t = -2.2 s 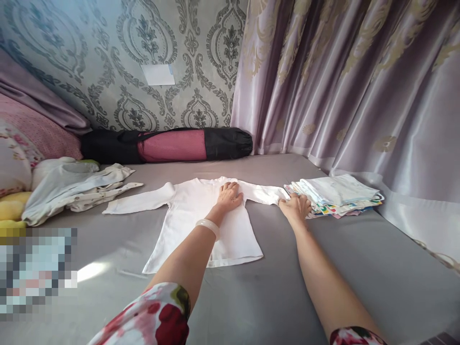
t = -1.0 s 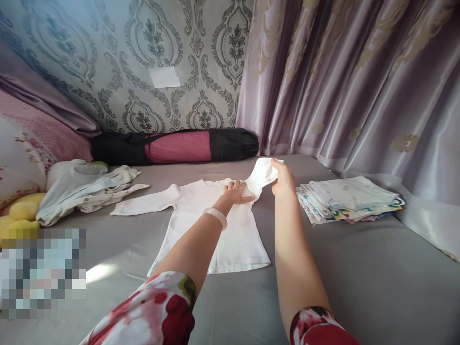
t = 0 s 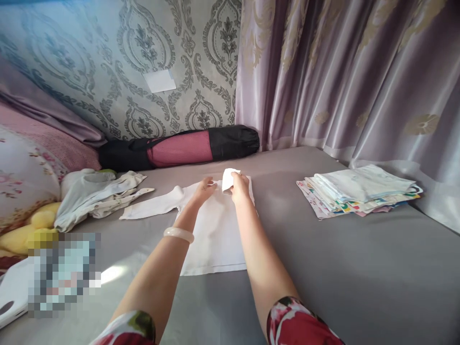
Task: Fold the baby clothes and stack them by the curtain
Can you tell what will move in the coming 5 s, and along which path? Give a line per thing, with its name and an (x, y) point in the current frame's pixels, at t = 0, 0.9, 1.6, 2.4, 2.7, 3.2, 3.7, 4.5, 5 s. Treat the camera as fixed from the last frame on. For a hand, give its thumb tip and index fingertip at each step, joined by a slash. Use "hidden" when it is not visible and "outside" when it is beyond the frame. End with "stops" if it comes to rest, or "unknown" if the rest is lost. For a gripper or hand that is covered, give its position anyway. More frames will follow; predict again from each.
left hand: (216, 185)/(215, 178) (197, 186)/(202, 183) (202, 196)/(209, 188) (204, 198)/(206, 191) (208, 194)/(207, 187) (214, 200)/(211, 192) (217, 201)/(210, 192) (216, 207)/(212, 197) (219, 249)/(221, 230)
right hand: (231, 174)/(232, 172) (205, 191)/(203, 192) (211, 196)/(216, 188) (238, 188)/(247, 181) (231, 186)/(237, 178) (230, 188)/(237, 180) (224, 187)/(228, 178) (235, 236)/(232, 219) (241, 235)/(235, 223)

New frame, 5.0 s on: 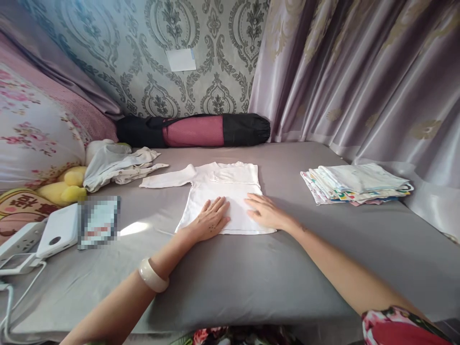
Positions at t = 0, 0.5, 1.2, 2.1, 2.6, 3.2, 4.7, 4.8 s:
left hand: (229, 218)/(231, 205) (263, 213)/(264, 205) (261, 221)/(256, 206) (207, 203)/(201, 193) stops
right hand: (248, 209)/(243, 200) (259, 186)/(260, 190) (244, 184)/(245, 176) (206, 184)/(210, 174) (207, 173)/(208, 174) (205, 171)/(210, 165) (198, 174)/(198, 170) (196, 175)/(199, 168)

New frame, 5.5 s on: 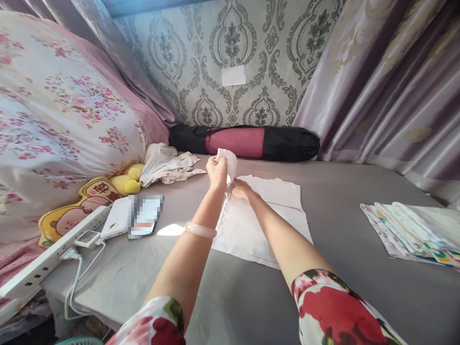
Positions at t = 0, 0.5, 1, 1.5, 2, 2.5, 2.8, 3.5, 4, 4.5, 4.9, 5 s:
left hand: (224, 158)/(223, 158) (251, 181)/(251, 180) (275, 188)/(273, 186) (244, 196)/(247, 191) (242, 193)/(242, 188) (259, 189)/(257, 183) (255, 190)/(251, 182) (253, 185)/(249, 176) (260, 194)/(259, 186) (256, 191)/(251, 184) (251, 186)/(242, 180) (250, 186)/(240, 180)
right hand: (232, 188)/(231, 182) (267, 192)/(261, 188) (279, 178)/(265, 187) (274, 190)/(275, 187) (283, 192)/(284, 184) (264, 194)/(260, 187) (261, 196)/(259, 189) (264, 193)/(263, 186) (266, 195)/(264, 187) (272, 194)/(273, 187) (277, 192)/(281, 186) (279, 191)/(285, 185)

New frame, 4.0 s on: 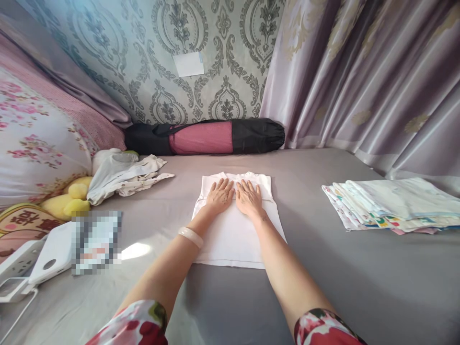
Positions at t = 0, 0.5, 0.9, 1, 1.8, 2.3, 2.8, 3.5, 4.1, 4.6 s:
white long-sleeved baby shirt: (236, 215) (236, 215) (236, 215) (236, 215) (236, 215) (237, 220) (236, 219) (238, 239) (238, 216) (236, 207)
left hand: (233, 191)/(232, 183) (228, 188)/(224, 181) (222, 184)/(213, 179) (222, 185)/(212, 179) (200, 201)/(190, 194) (198, 243)/(192, 222) (191, 250)/(192, 227) (176, 269)/(184, 262) (197, 208)/(197, 209) (202, 201)/(203, 196)
right hand: (238, 191)/(237, 183) (244, 189)/(246, 181) (248, 186)/(252, 179) (250, 185)/(256, 178) (275, 195)/(278, 190) (283, 238)/(277, 226) (291, 250)/(284, 240) (316, 282)/(302, 274) (285, 213)/(283, 214) unknown

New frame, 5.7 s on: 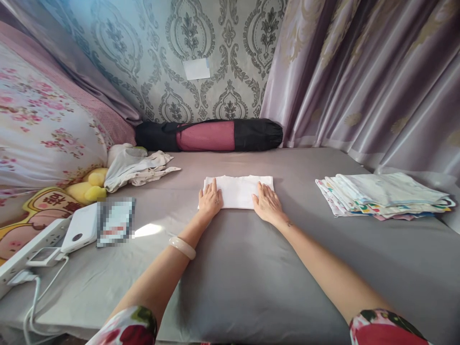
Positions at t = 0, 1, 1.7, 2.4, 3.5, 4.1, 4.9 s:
left hand: (219, 191)/(215, 181) (236, 189)/(235, 182) (227, 185)/(223, 179) (220, 183)/(215, 179) (212, 186)/(208, 180) (240, 195)/(234, 186) (213, 191)/(214, 187)
right hand: (255, 196)/(259, 184) (240, 191)/(239, 182) (247, 188)/(247, 180) (255, 184)/(259, 178) (261, 185)/(267, 178) (245, 191)/(247, 183) (227, 188)/(230, 181)

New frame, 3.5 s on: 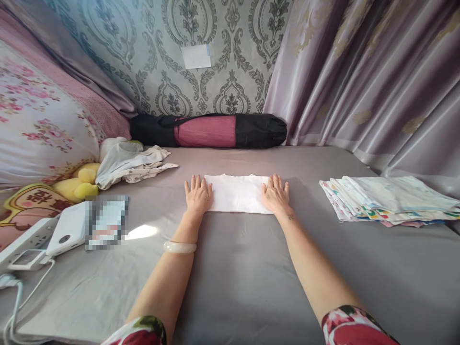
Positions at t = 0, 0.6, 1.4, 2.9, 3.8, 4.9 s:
left hand: (211, 186)/(206, 179) (240, 195)/(234, 185) (212, 191)/(213, 186) (186, 190)/(186, 184) (185, 186)/(186, 181) (218, 194)/(224, 185)
right hand: (263, 185)/(269, 178) (246, 192)/(248, 182) (226, 188)/(230, 180) (205, 186)/(211, 177) (200, 187)/(203, 178) (225, 186)/(227, 178)

